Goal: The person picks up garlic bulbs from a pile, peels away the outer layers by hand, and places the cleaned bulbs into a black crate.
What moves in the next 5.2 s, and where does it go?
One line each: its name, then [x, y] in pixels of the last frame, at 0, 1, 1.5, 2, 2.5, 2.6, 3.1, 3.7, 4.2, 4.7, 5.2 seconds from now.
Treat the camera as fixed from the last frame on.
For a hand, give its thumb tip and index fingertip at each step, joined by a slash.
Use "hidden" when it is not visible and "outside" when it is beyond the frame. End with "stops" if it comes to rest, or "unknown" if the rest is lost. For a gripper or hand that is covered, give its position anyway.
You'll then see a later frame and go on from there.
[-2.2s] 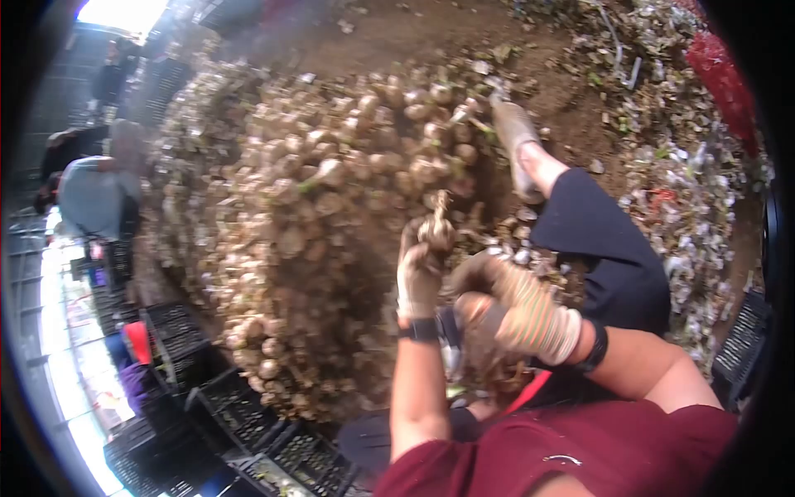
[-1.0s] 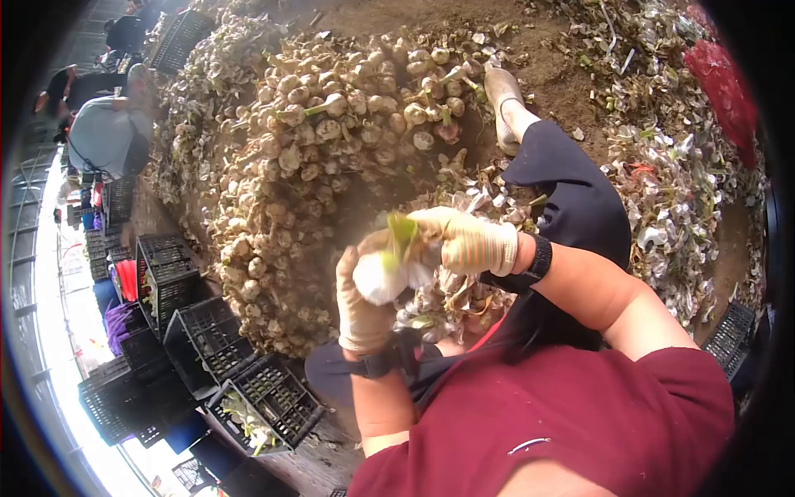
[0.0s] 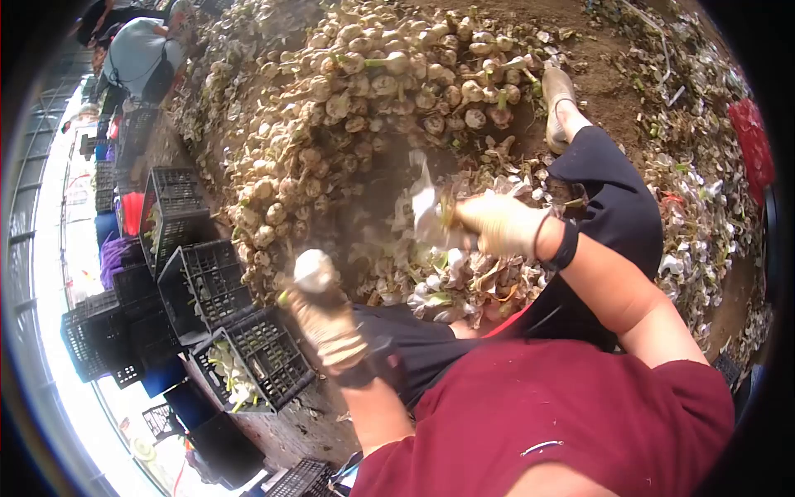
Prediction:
garlic bulb: hidden [388, 121] [476, 235] [456, 252] [475, 222] [452, 234] [482, 224] [330, 262] [393, 247] [257, 326] hidden
left hand: [282, 277]/[296, 269] [406, 122]/[387, 111] [495, 241]/[481, 209] [473, 255]/[446, 224] [456, 216]/[456, 186] [410, 217]/[449, 196] [462, 212]/[464, 215] [291, 265]/[309, 253] [350, 259]/[362, 248] [250, 342]/[243, 331] [406, 173]/[396, 158]
right hand: [468, 238]/[457, 222] [488, 211]/[476, 176] [480, 205]/[467, 207] [467, 225]/[454, 222] [505, 193]/[481, 185] [495, 215]/[472, 197] [477, 181]/[467, 169] [460, 278]/[431, 245] [421, 241]/[412, 219] [445, 269]/[429, 270] [467, 261]/[473, 244]

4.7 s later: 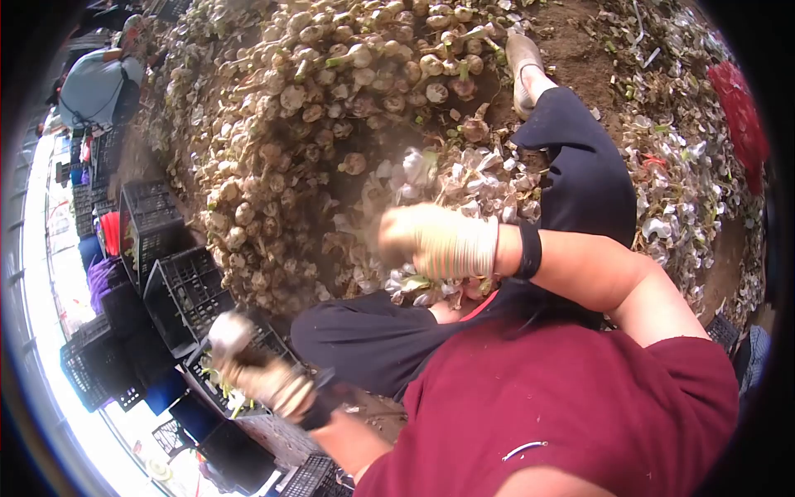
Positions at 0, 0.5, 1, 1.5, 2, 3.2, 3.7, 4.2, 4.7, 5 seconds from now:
garlic bulb: [354, 163] [345, 167] [334, 172] [404, 238] [393, 222] [385, 228] [383, 200] [370, 249] [227, 334] hidden
left hand: [226, 349]/[219, 339] [368, 157]/[357, 143] [341, 166]/[333, 159] [424, 249]/[391, 232] [436, 234]/[363, 208] [399, 232]/[356, 210] [332, 200]/[357, 174] [313, 243]/[332, 186] [212, 327]/[220, 306] [391, 158]/[383, 136]
right hand: [407, 255]/[389, 258] [430, 244]/[436, 225] [409, 203]/[405, 202] [410, 217]/[403, 235] [415, 201]/[394, 188] [408, 216]/[387, 204] [424, 195]/[395, 188] [427, 231]/[416, 225] [460, 271]/[446, 258] [442, 261]/[438, 241]

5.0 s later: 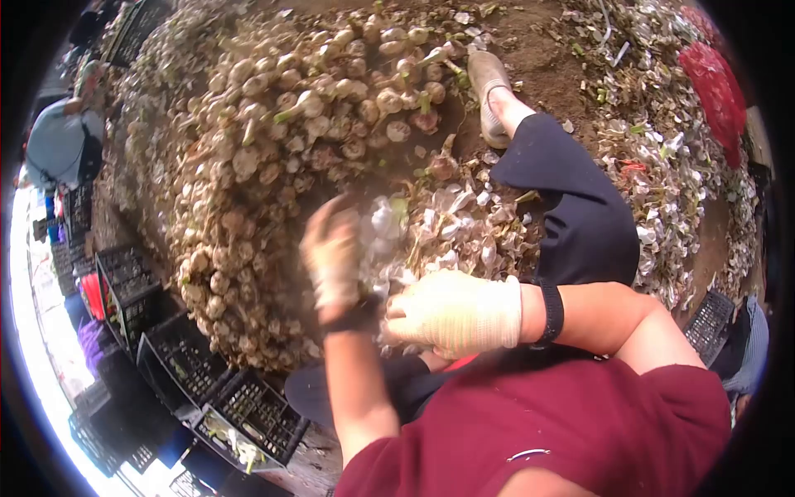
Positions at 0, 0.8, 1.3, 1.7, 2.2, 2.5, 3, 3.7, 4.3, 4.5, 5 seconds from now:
garlic bulb: hidden [373, 301] [380, 353] [366, 342] [403, 312] [312, 313] hidden hidden hidden hidden hidden
garlic bulb: hidden hidden hidden hidden hidden hidden hidden [336, 237] [396, 350] [395, 357] [372, 364]
left hand: [357, 225]/[345, 202] [409, 315]/[372, 276] [403, 355]/[356, 305] [330, 326]/[367, 298] [380, 328]/[376, 311] [271, 339]/[280, 316] [207, 390]/[211, 373] [356, 232]/[339, 207] [415, 346]/[386, 327] [414, 350]/[378, 328] [420, 356]/[328, 332]
right hand: [425, 347]/[418, 329] [427, 319]/[410, 308] [416, 346]/[401, 337] [417, 318]/[391, 322] [408, 268]/[393, 255] [420, 274]/[404, 278] [437, 352]/[431, 341] [417, 273]/[407, 239] [409, 339]/[393, 334] [416, 351]/[394, 341] [410, 340]/[390, 321]

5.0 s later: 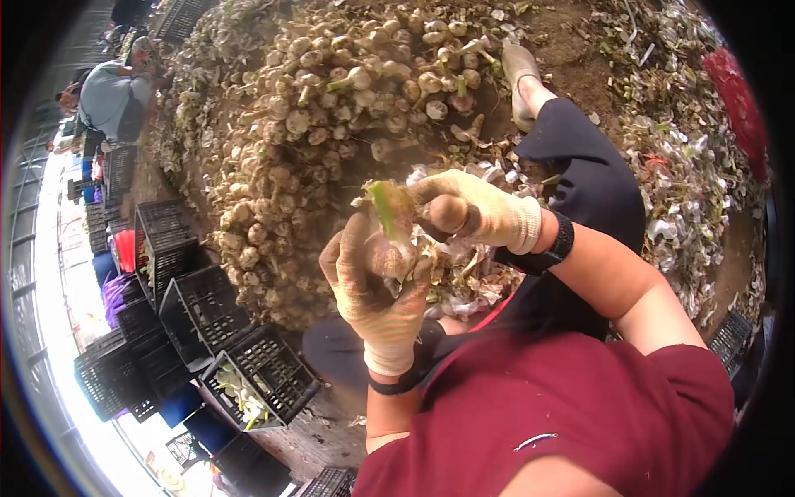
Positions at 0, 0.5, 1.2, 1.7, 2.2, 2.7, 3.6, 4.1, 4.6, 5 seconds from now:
garlic bulb: [389, 253] [401, 254] [396, 263] [391, 210] [401, 260] [411, 273] hidden hidden hidden hidden
garlic bulb: [381, 149] [381, 149] [381, 149] [381, 149] [381, 149] [381, 149] [381, 149] [380, 159] [400, 226] [422, 237]
left hand: [433, 259]/[355, 220] [428, 259]/[373, 218] [356, 239]/[392, 196] [352, 229]/[349, 213] [403, 259]/[394, 245] [383, 276]/[392, 264] [258, 275]/[258, 259] [393, 160]/[377, 144] [416, 245]/[390, 193] [435, 254]/[412, 200]
right hand: [421, 211]/[409, 227] [423, 238]/[407, 230] [418, 235]/[392, 230] [433, 178]/[414, 173] [423, 263]/[418, 240] [425, 269]/[429, 265] [438, 258]/[418, 245] [400, 190]/[419, 187] [405, 204]/[397, 214] [416, 214]/[422, 234]

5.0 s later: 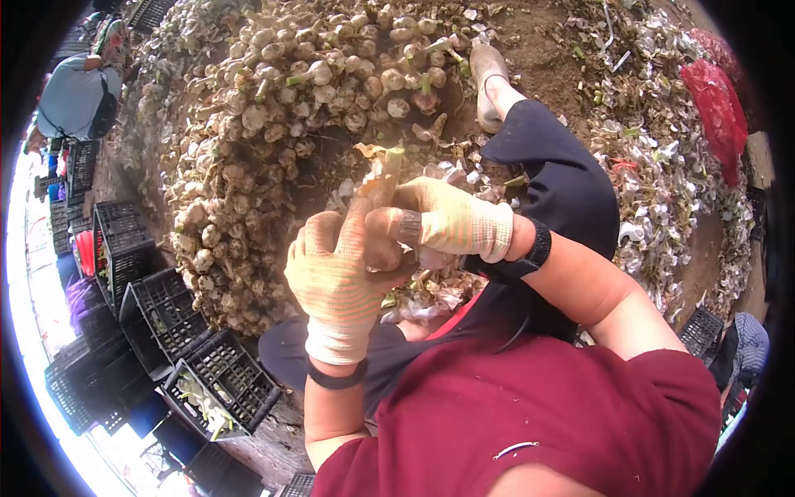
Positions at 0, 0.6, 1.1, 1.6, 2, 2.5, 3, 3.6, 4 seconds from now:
garlic bulb: [378, 244] [359, 238] [368, 231] [379, 227] [379, 221] [375, 227] [349, 229] [363, 240] [332, 267]
left hand: [392, 261]/[367, 204] [392, 243]/[339, 196] [395, 235]/[351, 185] [392, 230]/[363, 177] [382, 229]/[360, 177] [413, 235]/[361, 178] [319, 221]/[314, 192] [343, 233]/[338, 193] [272, 261]/[298, 205]
right hand: [369, 219]/[377, 240] [371, 209]/[354, 211] [382, 209]/[360, 196] [396, 194]/[372, 183] [381, 193]/[369, 176] [394, 192]/[372, 178] [386, 183]/[367, 195] [371, 229]/[353, 216] [386, 179]/[377, 173]

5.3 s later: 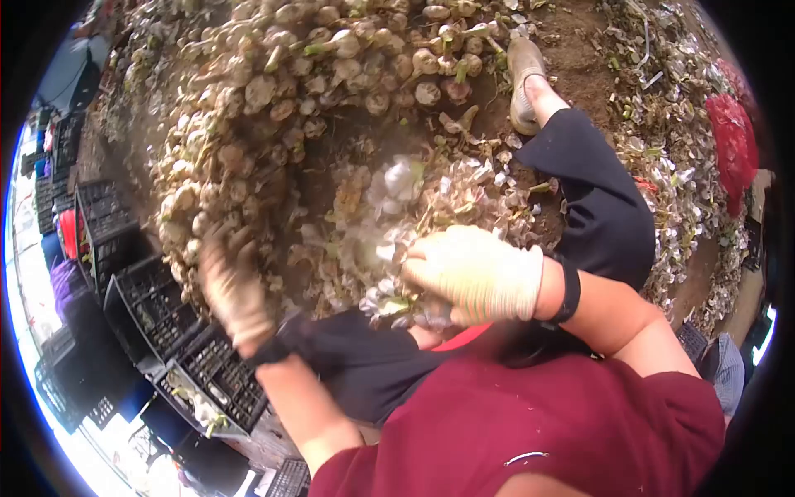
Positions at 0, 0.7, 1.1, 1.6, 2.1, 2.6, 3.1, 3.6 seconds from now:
garlic bulb: hidden [369, 164] [434, 277] [423, 287] [436, 248] [445, 290] [382, 311] [339, 261]
left hand: [221, 240]/[227, 225] [355, 163]/[358, 142] [448, 276]/[436, 234] [455, 301]/[395, 238] [417, 262]/[396, 233] [415, 299]/[410, 273] [336, 297]/[357, 269] [299, 289]/[306, 261]
right hand: [437, 307]/[426, 279] [456, 185]/[442, 197] [444, 234]/[416, 243] [473, 250]/[443, 223] [481, 237]/[445, 215] [436, 221]/[419, 205] [437, 280]/[401, 264] [465, 169]/[442, 151]

